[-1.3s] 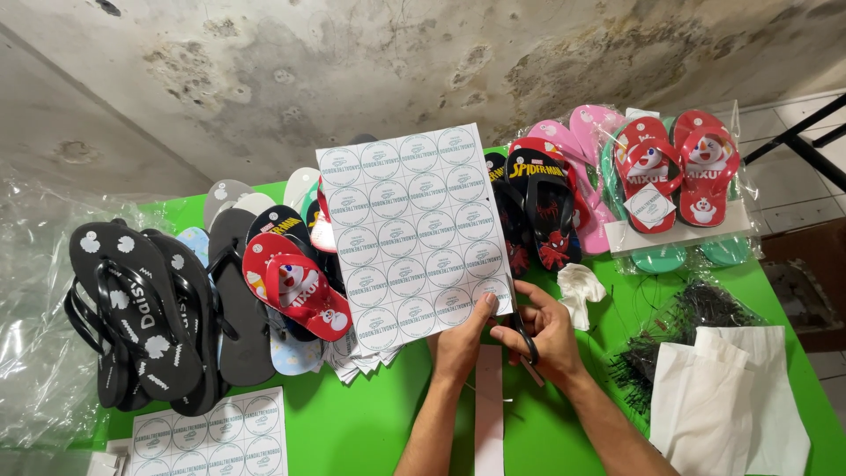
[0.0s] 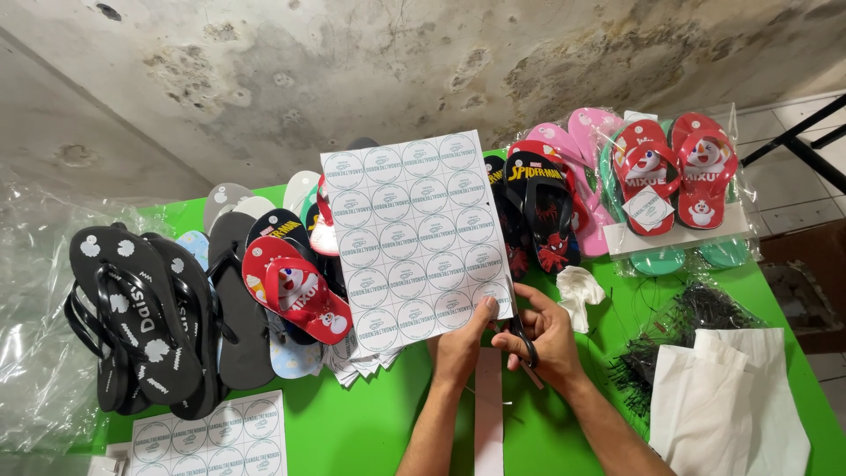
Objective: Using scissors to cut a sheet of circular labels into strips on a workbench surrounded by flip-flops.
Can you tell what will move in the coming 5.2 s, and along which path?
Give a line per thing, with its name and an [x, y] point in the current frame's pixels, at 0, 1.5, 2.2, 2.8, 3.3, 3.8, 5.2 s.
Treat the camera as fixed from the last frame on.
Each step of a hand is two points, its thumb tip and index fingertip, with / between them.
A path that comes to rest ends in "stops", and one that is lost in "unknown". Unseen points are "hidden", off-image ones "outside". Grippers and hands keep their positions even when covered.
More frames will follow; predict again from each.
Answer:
white sheet of circular labels: [418, 239] [423, 239] [430, 238] stops
left hand: [497, 285]/[495, 305] [503, 284]/[495, 299] [513, 284]/[496, 303] [512, 289]/[497, 306] [512, 289]/[497, 308] [512, 298]/[498, 310] [515, 292]/[500, 307]
right hand: [490, 341]/[503, 286] [491, 337]/[504, 284] [495, 332]/[507, 284] [493, 332]/[507, 303] [493, 332]/[511, 310] [494, 330]/[512, 307] [498, 329]/[511, 295]

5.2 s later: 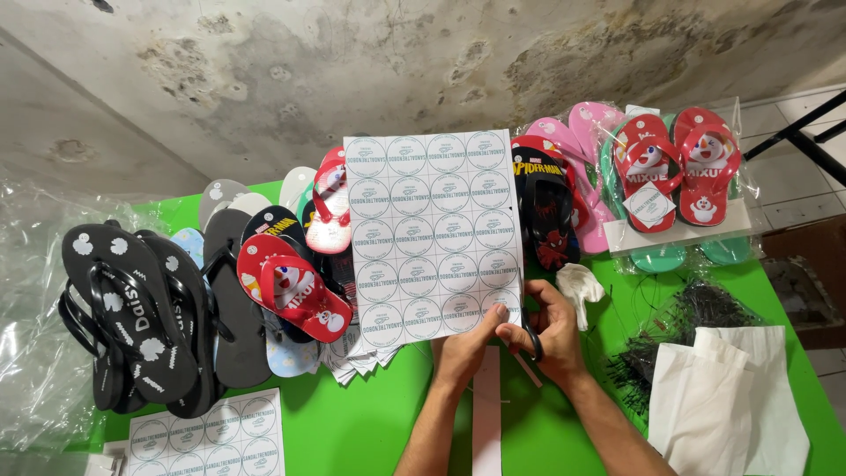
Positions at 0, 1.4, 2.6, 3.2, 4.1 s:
left hand: [513, 290]/[498, 305] [510, 303]/[501, 312] [517, 307]/[509, 321] stops

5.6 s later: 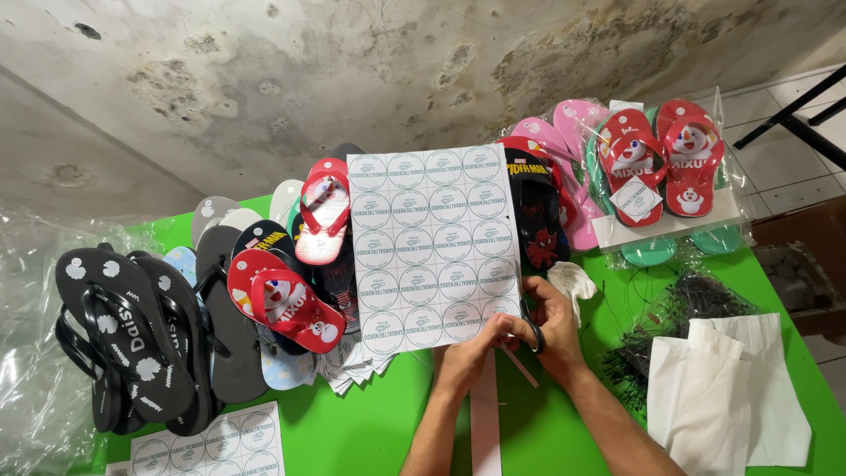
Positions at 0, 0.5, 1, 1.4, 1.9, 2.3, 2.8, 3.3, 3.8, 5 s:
left hand: [500, 315]/[506, 326] [501, 315]/[509, 337] [505, 316]/[508, 320] [503, 317]/[507, 319] [503, 318]/[507, 317] [504, 318]/[503, 310] [506, 325]/[507, 318] [505, 320]/[505, 311] [505, 321]/[502, 304] [501, 318]/[497, 296]

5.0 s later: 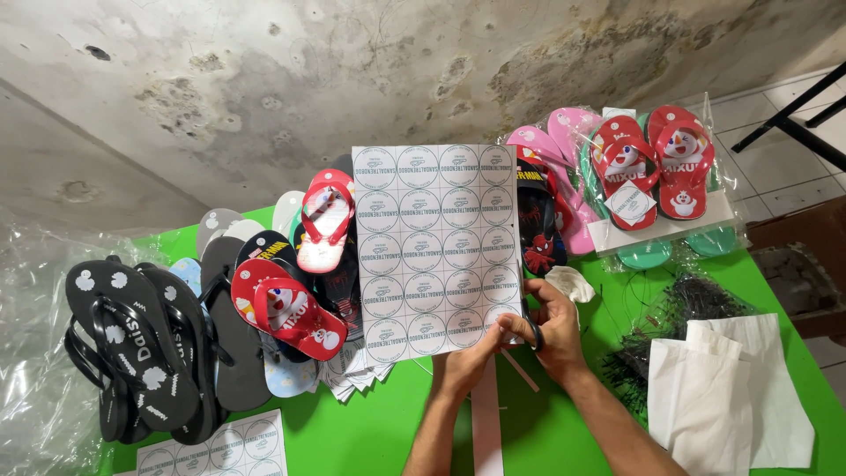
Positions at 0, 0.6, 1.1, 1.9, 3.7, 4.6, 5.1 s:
left hand: [499, 321]/[494, 299] [506, 325]/[506, 325] [506, 324]/[507, 328] [503, 330]/[508, 318] [507, 331]/[508, 331] [506, 328]/[499, 331] [508, 329]/[498, 322]

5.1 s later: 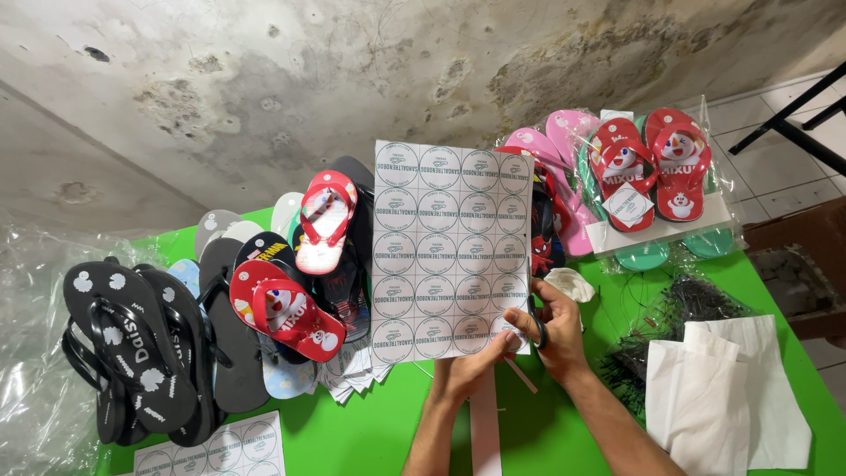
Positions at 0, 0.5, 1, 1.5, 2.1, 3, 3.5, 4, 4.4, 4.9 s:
left hand: [507, 329]/[498, 322] [511, 332]/[500, 324] [512, 335]/[500, 327] [509, 332]/[501, 321] [514, 340]/[500, 311] [511, 335]/[502, 330] [514, 343]/[493, 308] [514, 340]/[499, 315] [519, 348]/[491, 311] [519, 345]/[498, 318]

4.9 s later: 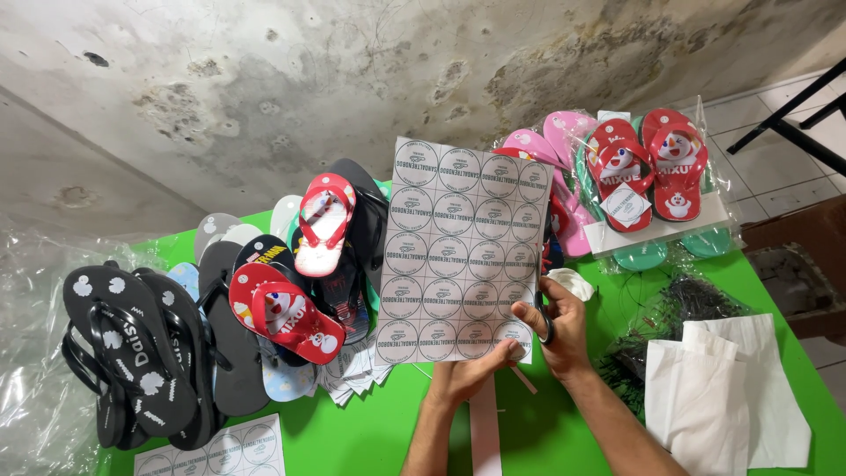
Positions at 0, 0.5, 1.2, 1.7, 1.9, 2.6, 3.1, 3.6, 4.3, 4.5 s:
white sheet of circular labels: [464, 253] [472, 253] [467, 252] [469, 249] [462, 243] [426, 243] [421, 250] stops
black-handled scissors: [543, 311] [550, 310] [546, 309] [547, 306] [542, 296] [505, 286] [506, 281] stops
left hand: [519, 345]/[498, 318] [518, 345]/[509, 324] [519, 346]/[503, 324] [515, 352]/[510, 332] [511, 333]/[499, 325] [486, 322]/[486, 342] [485, 322]/[484, 337] [480, 320]/[477, 314] [485, 319]/[484, 328] [483, 318]/[478, 333]
right hand: [515, 305]/[518, 278] [522, 302]/[523, 280] [516, 301]/[521, 275] [519, 297]/[522, 273] [511, 289]/[518, 267] [473, 284]/[482, 273] [475, 281]/[476, 256] [474, 279]/[482, 272] [477, 277]/[477, 258] [477, 276]/[475, 256]

